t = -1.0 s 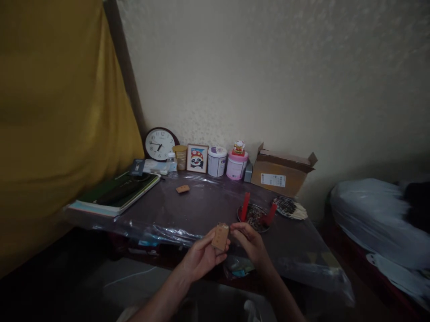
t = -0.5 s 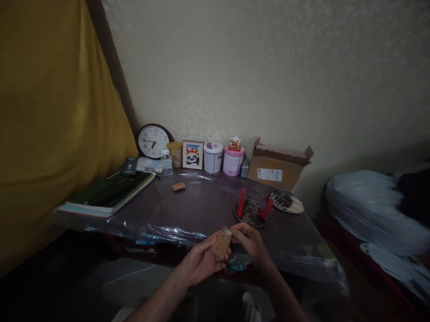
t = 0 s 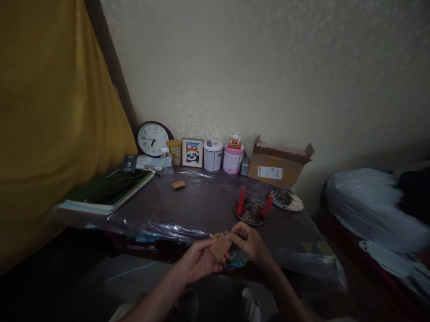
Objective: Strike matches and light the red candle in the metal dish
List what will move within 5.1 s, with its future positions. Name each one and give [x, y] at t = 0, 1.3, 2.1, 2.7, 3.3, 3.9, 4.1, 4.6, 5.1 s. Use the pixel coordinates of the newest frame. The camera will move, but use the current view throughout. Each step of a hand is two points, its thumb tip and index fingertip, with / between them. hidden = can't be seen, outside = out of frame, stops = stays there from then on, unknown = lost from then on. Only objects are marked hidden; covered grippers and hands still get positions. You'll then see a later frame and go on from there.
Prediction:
brown matchbox: [220, 247] [220, 250] [221, 251] [220, 247] [218, 239] [215, 233] [216, 233] [217, 233] [221, 227]
left hand: [216, 238]/[227, 240] [216, 240]/[227, 242] [217, 243]/[229, 236] [215, 239]/[228, 231] [213, 233]/[221, 221] [210, 230]/[216, 216] [210, 230]/[215, 216] [211, 229]/[217, 224] [211, 228]/[216, 217]
right hand: [230, 234]/[232, 236] [229, 237]/[227, 243] [232, 236]/[229, 242] [229, 232]/[231, 235] [240, 223]/[240, 222] [220, 246]/[224, 221] [221, 246]/[224, 221] [223, 240]/[224, 225] [227, 234]/[229, 221]

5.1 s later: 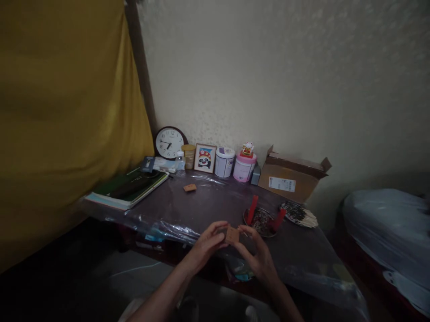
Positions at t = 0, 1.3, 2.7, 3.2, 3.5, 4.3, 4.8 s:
brown matchbox: [232, 235] [230, 237] [232, 239] [237, 248] [234, 249] [235, 254] [232, 251]
wooden match: hidden hidden [247, 232] [243, 246] [243, 247] [243, 250] [259, 250]
left hand: [223, 234]/[227, 224] [228, 242]/[230, 228] [228, 242]/[229, 234] [231, 254]/[232, 244] [230, 257]/[230, 245] [228, 259]/[228, 250] [227, 254]/[227, 247]
right hand: [237, 243]/[240, 230] [241, 239]/[241, 230] [256, 232]/[250, 229] [250, 256]/[245, 246] [249, 260]/[243, 250] [253, 263]/[247, 256] [265, 266]/[256, 258]

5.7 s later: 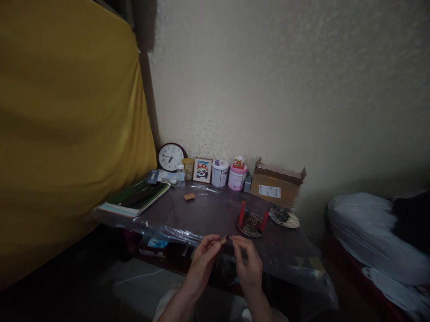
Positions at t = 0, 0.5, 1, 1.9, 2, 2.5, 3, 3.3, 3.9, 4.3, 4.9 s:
brown matchbox: [224, 240] [223, 241] [213, 248] [200, 256] [201, 255] [202, 255] [202, 254] [202, 254] [202, 255] [211, 228] [221, 210]
wooden match: [230, 238] [241, 236] [246, 229] [245, 224] [245, 223] [248, 222] [249, 221] [248, 220] [248, 217] [252, 204] [254, 197]
left hand: [218, 244]/[219, 239] [217, 243]/[219, 237] [206, 249]/[207, 245] [195, 258]/[198, 254] [196, 258]/[198, 254] [196, 258]/[198, 254] [196, 257]/[198, 254] [196, 256]/[198, 253] [195, 256]/[198, 253] [205, 230]/[207, 227] [217, 210]/[219, 207]
right hand: [237, 245]/[234, 243] [244, 239]/[240, 237] [253, 231]/[251, 232] [253, 227]/[251, 227] [253, 227]/[251, 227] [255, 224]/[253, 224] [255, 223]/[253, 223] [255, 223]/[253, 223] [255, 222]/[256, 221] [259, 207]/[259, 208] [259, 201]/[260, 202]

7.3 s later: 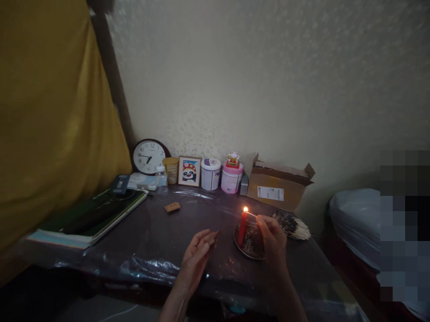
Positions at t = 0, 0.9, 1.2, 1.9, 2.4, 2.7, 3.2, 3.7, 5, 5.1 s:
brown matchbox: [212, 237] [204, 237] [202, 232] [186, 230] [189, 230] [188, 230] [191, 232] [193, 234] [201, 233] [201, 233]
wooden match: [251, 214] [252, 215] [250, 229] [230, 250] [242, 249] [244, 264] [342, 315] hidden [304, 228] hidden
left hand: [207, 242]/[209, 232] [200, 240]/[202, 231] [193, 239]/[196, 230] [178, 236]/[181, 229] [180, 236]/[183, 229] [181, 237]/[184, 230] [183, 237]/[186, 230] [185, 237]/[188, 231] [193, 236]/[196, 229] [194, 236]/[196, 229]
right hand: [259, 219]/[257, 222] [266, 220]/[267, 225] [263, 229]/[264, 236] [241, 247]/[242, 253] [250, 251]/[253, 258] [255, 258]/[258, 265] [322, 293]/[320, 296] [271, 269]/[276, 278] [310, 229]/[308, 229] [314, 228]/[312, 228]

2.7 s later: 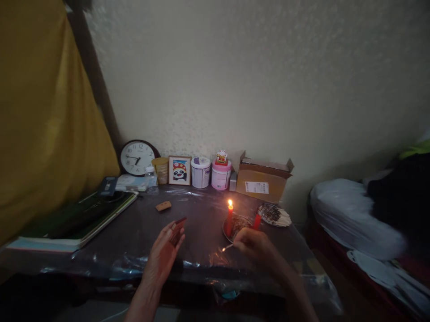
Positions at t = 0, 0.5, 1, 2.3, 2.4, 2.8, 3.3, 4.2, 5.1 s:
brown matchbox: [179, 224] [181, 225] [183, 226] [191, 225] [191, 226] [197, 235] [203, 251] [206, 258] [208, 264]
wooden match: [228, 247] [298, 271] hidden [286, 216] hidden hidden hidden hidden hidden
left hand: [171, 229]/[174, 223] [174, 230]/[176, 223] [175, 230]/[178, 224] [184, 228]/[186, 222] [184, 228]/[186, 222] [193, 237]/[196, 228] [201, 260]/[202, 244] [204, 266]/[205, 248] [209, 273]/[209, 255]
right hand: [237, 241]/[240, 247] [283, 256]/[285, 262] [251, 249]/[255, 255] [291, 216]/[290, 217] [294, 215]/[293, 215] [252, 235]/[251, 236] [210, 256]/[211, 247] [209, 265]/[210, 254] [212, 274]/[211, 261]

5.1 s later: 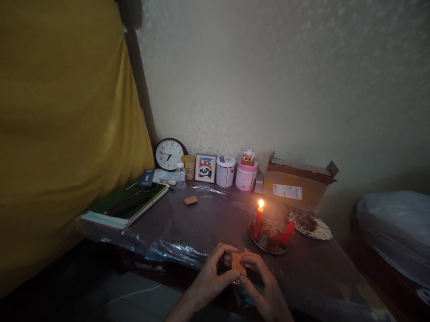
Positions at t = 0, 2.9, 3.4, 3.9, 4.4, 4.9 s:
brown matchbox: [238, 265] hidden hidden hidden [226, 254] [225, 254]

